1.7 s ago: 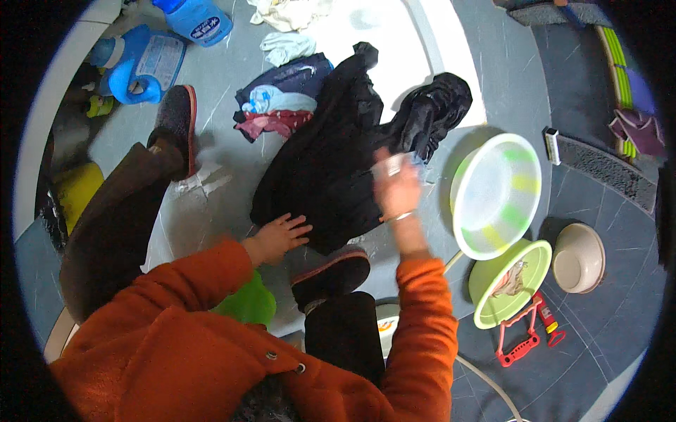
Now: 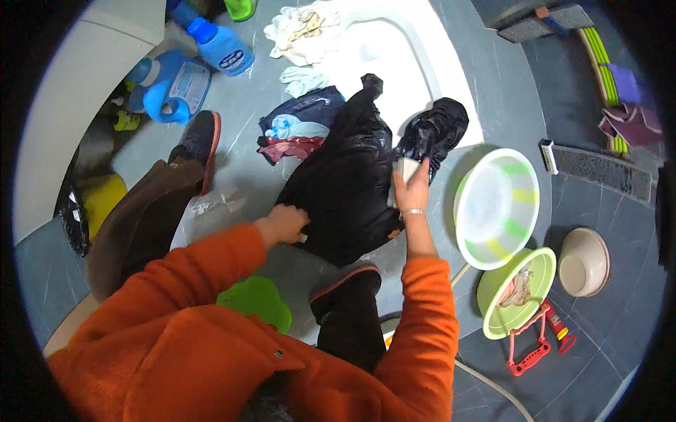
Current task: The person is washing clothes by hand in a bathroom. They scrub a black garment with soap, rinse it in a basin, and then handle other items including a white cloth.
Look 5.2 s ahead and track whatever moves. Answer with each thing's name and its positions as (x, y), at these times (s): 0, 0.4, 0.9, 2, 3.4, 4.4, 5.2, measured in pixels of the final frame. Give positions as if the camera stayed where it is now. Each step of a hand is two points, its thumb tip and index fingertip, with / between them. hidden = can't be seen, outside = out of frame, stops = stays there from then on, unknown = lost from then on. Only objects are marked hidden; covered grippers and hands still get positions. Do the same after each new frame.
black pants: (349, 179) (358, 178) (331, 175) (311, 172) (309, 201) (308, 196) (320, 218)
white soap bar: (405, 177) (381, 226) (397, 231) (376, 186) (426, 223) (428, 194) (392, 183)
left hand: (298, 239)/(313, 217) (349, 194)/(350, 187) (258, 208)/(257, 208) (285, 239)/(287, 229) (274, 247)/(281, 239) (297, 236)/(298, 224) (312, 235)/(319, 229)
right hand: (397, 170)/(425, 156) (369, 227)/(390, 218) (389, 236)/(400, 223) (370, 195)/(385, 176) (410, 228)/(421, 212) (422, 198)/(444, 182) (383, 194)/(393, 182)

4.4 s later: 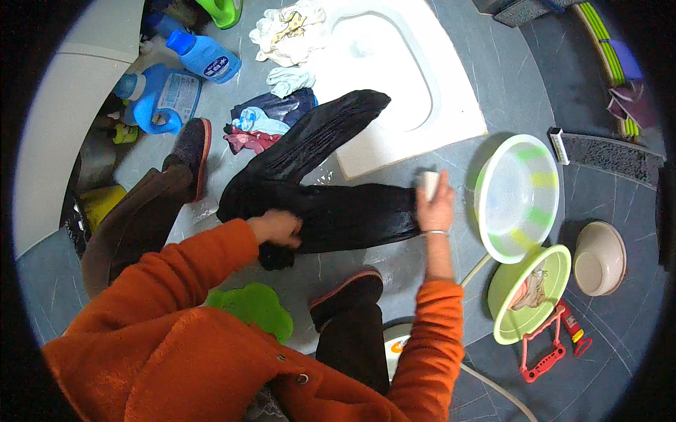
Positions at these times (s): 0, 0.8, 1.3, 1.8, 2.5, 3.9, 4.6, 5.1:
black pants: (301, 195) (311, 218) (306, 224) (319, 209) (327, 207) (315, 212) (371, 167) (376, 171)
white soap bar: (428, 187) (387, 177) (358, 213) (355, 189) (371, 172) (367, 249) (434, 208) (318, 218)
left hand: (290, 237)/(292, 225) (304, 236)/(311, 229) (273, 188)/(276, 179) (273, 207)/(281, 180) (261, 221)/(272, 191) (260, 196)/(262, 184) (306, 278)/(323, 258) (295, 227)/(312, 216)
right hand: (422, 191)/(445, 173) (378, 189)/(389, 176) (360, 234)/(377, 211) (353, 205)/(371, 176) (360, 184)/(364, 168) (379, 255)/(382, 236) (434, 219)/(453, 207) (327, 231)/(333, 204)

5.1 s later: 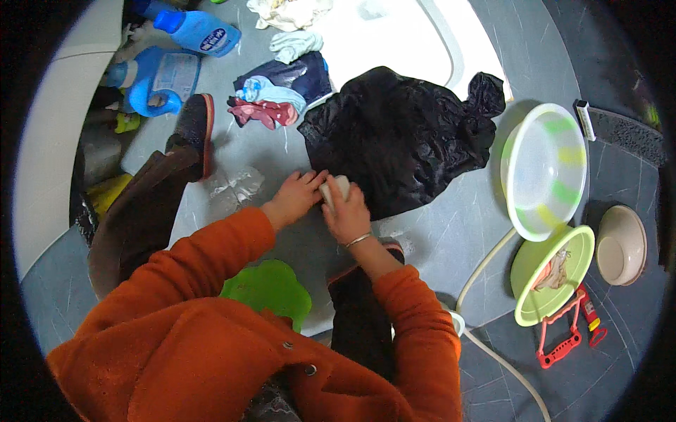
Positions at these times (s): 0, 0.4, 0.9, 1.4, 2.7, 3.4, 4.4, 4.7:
black pants: (396, 139) (400, 134) (401, 139) (384, 158) (385, 157) (372, 168) (396, 180) (377, 195)
white soap bar: (335, 191) (396, 179) (379, 209) (545, 171) (323, 196) (405, 132) (327, 184) (388, 151)
left hand: (311, 201)/(329, 189) (347, 200)/(361, 191) (341, 172)/(354, 164) (312, 218)/(334, 198) (298, 243)/(314, 233) (295, 244)/(315, 232) (303, 235)/(318, 227) (304, 230)/(320, 223)
right hand: (345, 204)/(351, 175) (387, 190)/(407, 160) (372, 228)/(390, 194) (535, 167)/(544, 172) (376, 183)/(379, 172) (396, 153)/(404, 139) (335, 193)/(330, 176) (394, 163)/(398, 145)

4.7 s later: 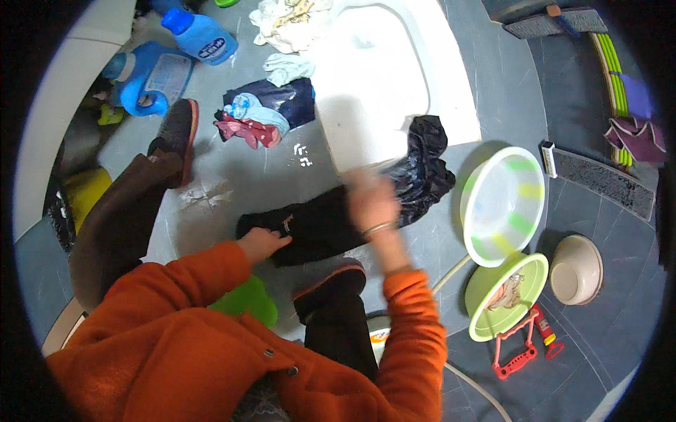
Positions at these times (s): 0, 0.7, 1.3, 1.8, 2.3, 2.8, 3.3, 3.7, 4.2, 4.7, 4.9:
black pants: (343, 216) (358, 204) (327, 218) (318, 224) (322, 229) (313, 236) (311, 225) (324, 218) (322, 223) (296, 223) (295, 223)
white soap bar: (359, 179) (405, 243) stops
left hand: (272, 245)/(287, 239) (266, 250)/(283, 241) (274, 252)/(288, 247) (285, 234)/(291, 221) (324, 226)/(335, 211) (343, 195)/(340, 193) (302, 239)/(331, 201) (315, 236)/(330, 214) (332, 221)/(340, 195) (287, 233)/(301, 213) (288, 233)/(297, 208)
right hand: (362, 190)/(367, 173) (411, 208)/(439, 197) (331, 188)/(348, 187) (316, 176)/(327, 165) (335, 220)/(348, 211) (356, 196)/(356, 200) (333, 211)/(337, 207) (333, 222)/(335, 215) (366, 184)/(367, 189) (292, 230)/(302, 224) (292, 222)/(301, 215)

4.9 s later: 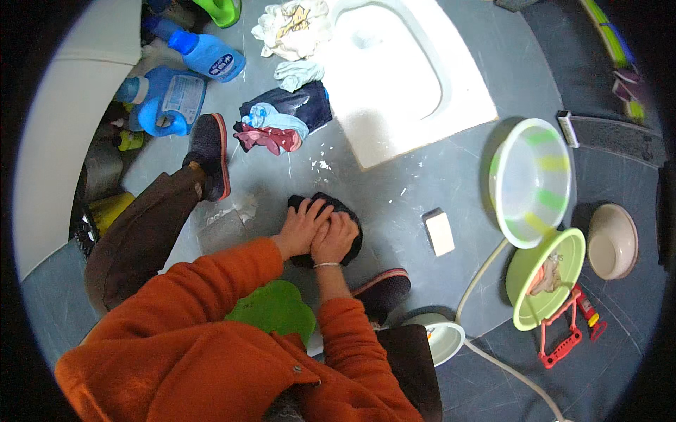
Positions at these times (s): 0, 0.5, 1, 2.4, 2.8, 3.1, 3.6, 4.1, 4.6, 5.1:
black pants: (327, 224) (338, 214) (326, 231) (337, 222) (360, 212) (292, 274) (348, 249) (342, 222) (340, 229) (350, 222)
white basin with green and yellow stripes: (530, 183) (530, 183) (530, 183) (527, 182) (470, 193) (417, 207) (361, 221) (358, 234) stops
left hand: (321, 235)/(329, 209) (348, 223)/(353, 190) (320, 252)/(333, 222) (338, 228)/(336, 199) (352, 238)/(345, 179) (278, 299)/(275, 219) (330, 263)/(328, 214) (327, 259)/(344, 227) (332, 245)/(349, 204) (343, 223)/(356, 201)
right hand: (325, 222)/(333, 215) (371, 175)/(369, 180) (330, 240)/(340, 232) (481, 195)/(488, 185) (408, 203)/(410, 198) (342, 235)/(347, 226) (324, 260)/(331, 256) (350, 235)/(361, 223) (352, 212)/(360, 202) (373, 194)/(376, 201)

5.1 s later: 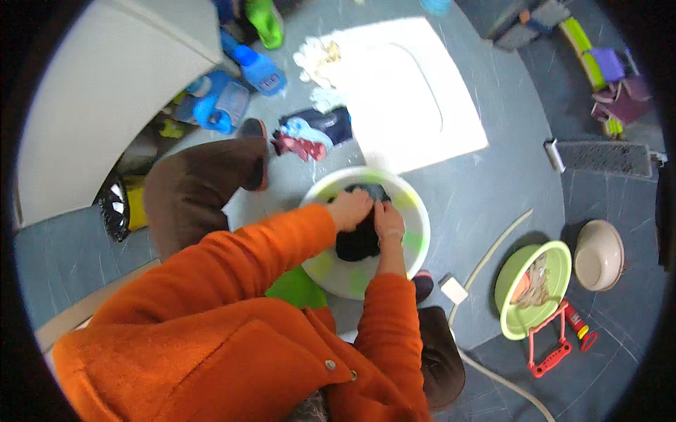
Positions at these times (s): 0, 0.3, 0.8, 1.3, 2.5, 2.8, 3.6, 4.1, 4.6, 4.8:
black pants: (359, 224) (369, 223) (364, 231) (355, 226) (396, 328) (366, 242) (354, 235) (352, 232) (349, 241) (347, 241)
left hand: (354, 223)/(366, 206) (364, 224)/(372, 211) (352, 235)/(353, 232) (336, 246)/(359, 220) (358, 321)/(385, 320) (323, 284)/(338, 276) (325, 262)/(350, 241) (339, 223)/(363, 196) (334, 255)/(344, 241) (344, 243)/(349, 234)
right hand: (380, 201)/(383, 209) (385, 218)/(399, 212) (369, 233)/(383, 222) (350, 233)/(362, 223) (387, 236)/(373, 227) (404, 237)/(399, 225) (356, 224)/(364, 208) (356, 211)/(360, 205) (341, 249)/(351, 238) (351, 239)/(358, 229)

